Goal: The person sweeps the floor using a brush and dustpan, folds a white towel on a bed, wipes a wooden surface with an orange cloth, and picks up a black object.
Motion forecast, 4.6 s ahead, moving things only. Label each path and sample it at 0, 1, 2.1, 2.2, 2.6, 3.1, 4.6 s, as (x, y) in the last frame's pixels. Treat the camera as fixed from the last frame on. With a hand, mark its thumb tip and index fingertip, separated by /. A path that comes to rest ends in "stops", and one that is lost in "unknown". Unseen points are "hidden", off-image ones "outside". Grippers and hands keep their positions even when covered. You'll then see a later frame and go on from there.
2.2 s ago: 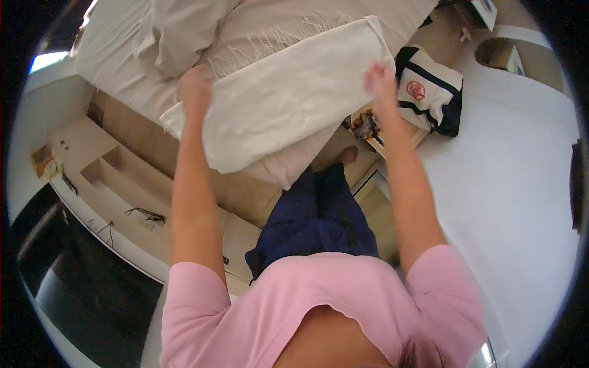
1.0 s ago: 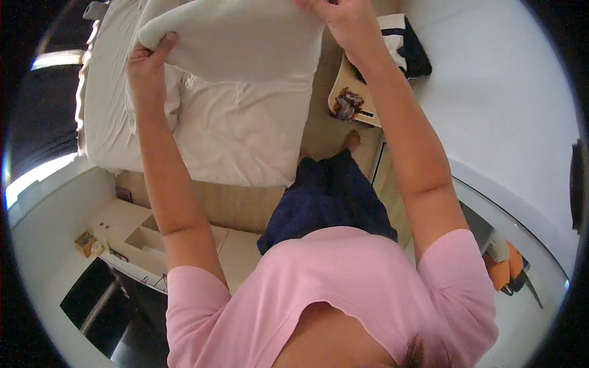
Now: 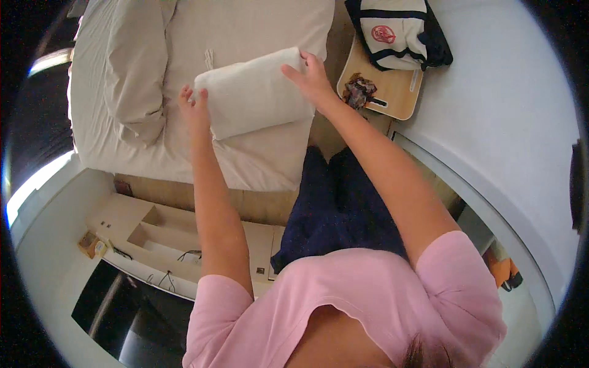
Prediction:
white fringed towel: (255, 94) (267, 99) stops
cream and navy tote bag: (400, 33) (400, 33) (391, 39) (383, 39) (376, 46) (384, 33) (138, 94)
left hand: (208, 88)/(193, 88) (384, 29)/(374, 23) (395, 25)/(392, 30) (391, 24)/(386, 30) (391, 30)/(389, 34) (368, 9)/(361, 12) (227, 93)/(215, 98)
right hand: (280, 69)/(295, 56) (432, 69)/(432, 71) (421, 52)/(418, 51) (424, 54)/(413, 54) (409, 54)/(408, 51) (457, 32)/(454, 31) (397, 48)/(395, 42)

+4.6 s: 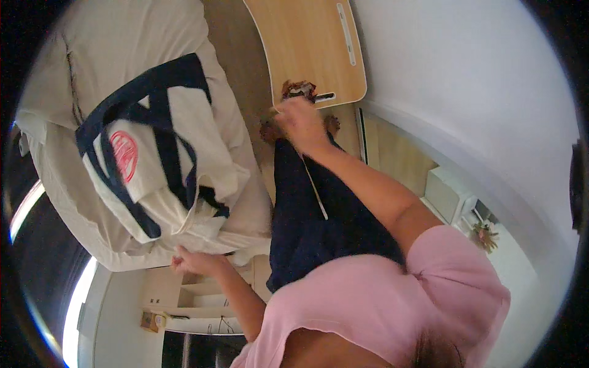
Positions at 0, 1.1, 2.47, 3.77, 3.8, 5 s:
wooden lap desk: (308, 44) (306, 62) (311, 51) (309, 51) (310, 50) hidden
orange patterned cleaning cloth: (298, 92) (274, 72) (276, 34) (328, 1) (330, 1) (313, 7)
left hand: (181, 244)/(177, 244) (276, 124)/(275, 123) (284, 126)/(282, 128) (301, 61)/(277, 44) (303, 60)/(278, 43) unknown
right hand: (280, 118)/(276, 110) (275, 88)/(270, 78) (268, 46)/(258, 39) (323, 12)/(317, 8) (325, 12)/(320, 7) (312, 5)/outside

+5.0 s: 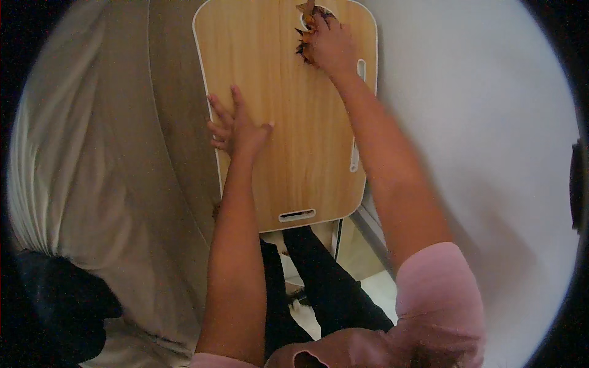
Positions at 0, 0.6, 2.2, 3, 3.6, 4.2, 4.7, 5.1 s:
wooden lap desk: hidden (285, 108) (286, 141) (282, 135) (279, 135) (276, 136) (273, 115) (274, 146)
orange patterned cleaning cloth: (313, 35) (306, 11) (307, 114) (357, 97) (341, 171) (292, 194) (318, 161) (358, 99)
right hand: (313, 31)/(319, 21) (317, 16)/(310, 9) (274, 135)/(267, 126) (358, 106)/(367, 88) (345, 178)/(349, 163) (280, 209)/(275, 196) (287, 186)/(282, 172) (311, 101)/(319, 76)

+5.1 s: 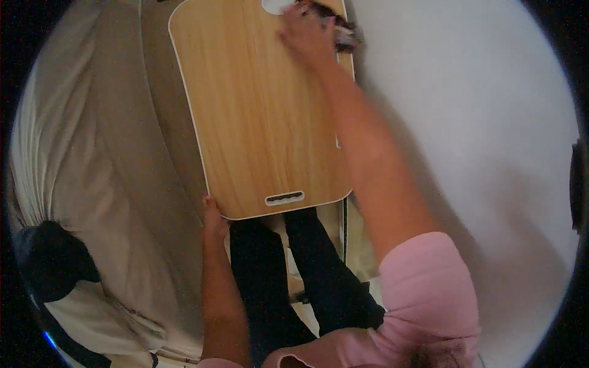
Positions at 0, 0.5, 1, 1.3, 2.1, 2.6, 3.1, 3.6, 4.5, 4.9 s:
wooden lap desk: (262, 99) (265, 91) (267, 102) (244, 164) hidden outside (186, 322) (181, 290) (172, 302) (172, 302)
orange patterned cleaning cloth: (329, 26) hidden hidden hidden hidden hidden hidden hidden (225, 302) (227, 263)
left hand: (208, 195)/(213, 190) (203, 189)/(204, 184) (194, 183)/(206, 178) (191, 229)/(204, 224) (170, 355)/(174, 341) outside (238, 336)/(242, 328) (225, 307)/(229, 299) (191, 304)/(186, 304) (163, 316)/(154, 308)
right hand: (282, 34)/(285, 11) (346, 137)/(364, 128) (359, 136)/(362, 138) (385, 173)/(387, 170) outside/(462, 341) outside (173, 307)/(172, 296) (176, 269)/(176, 259) (229, 304)/(224, 299) (237, 271)/(225, 260)

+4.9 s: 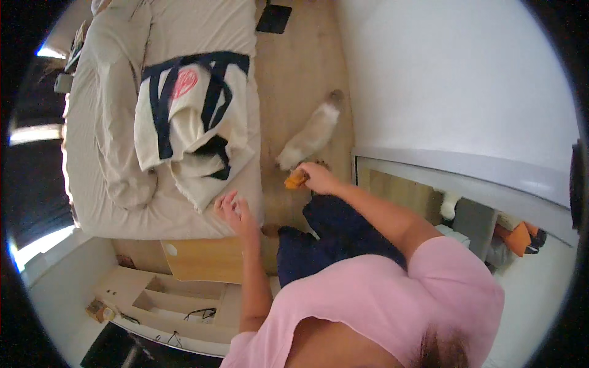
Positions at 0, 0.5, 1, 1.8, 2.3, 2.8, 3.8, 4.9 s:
orange patterned cleaning cloth: (298, 178) (352, 73) (349, 15) outside outside outside outside outside
left hand: (240, 199)/(234, 192) (301, 68)/(300, 66) outside outside outside outside outside outside
right hand: (303, 184)/(297, 176) (369, 77)/(366, 67) (359, 12)/(357, 10) outside outside outside outside outside

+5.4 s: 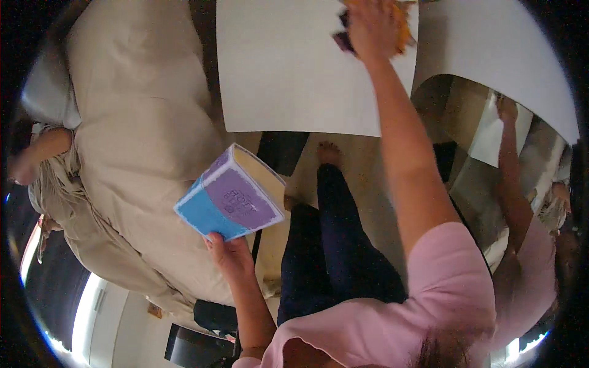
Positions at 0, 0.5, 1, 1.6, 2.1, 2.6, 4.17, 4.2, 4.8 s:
orange patterned cleaning cloth: (377, 26) (377, 106) (266, 91) (266, 76) outside (384, 144) (386, 133) (385, 144) hidden
blue and purple book: (230, 196) (222, 185) (236, 171) (223, 172) (234, 101) (295, 46) (280, 25) (280, 25) hidden
left hand: (209, 233)/(210, 217) (200, 226)/(205, 209) (213, 213)/(217, 197) (207, 213)/(208, 198) (211, 135)/(206, 124) (270, 54)/(261, 49) (229, 77)/(220, 71) (234, 72)/(225, 66) (258, 108)/(249, 105)
right hand: (354, 30)/(360, 15) (370, 96)/(366, 83) (259, 108)/(252, 94) (260, 97)/(253, 86) outside (388, 148)/(392, 131) (406, 128)/(410, 124) (405, 141)/(406, 136) (368, 98)/(375, 91)

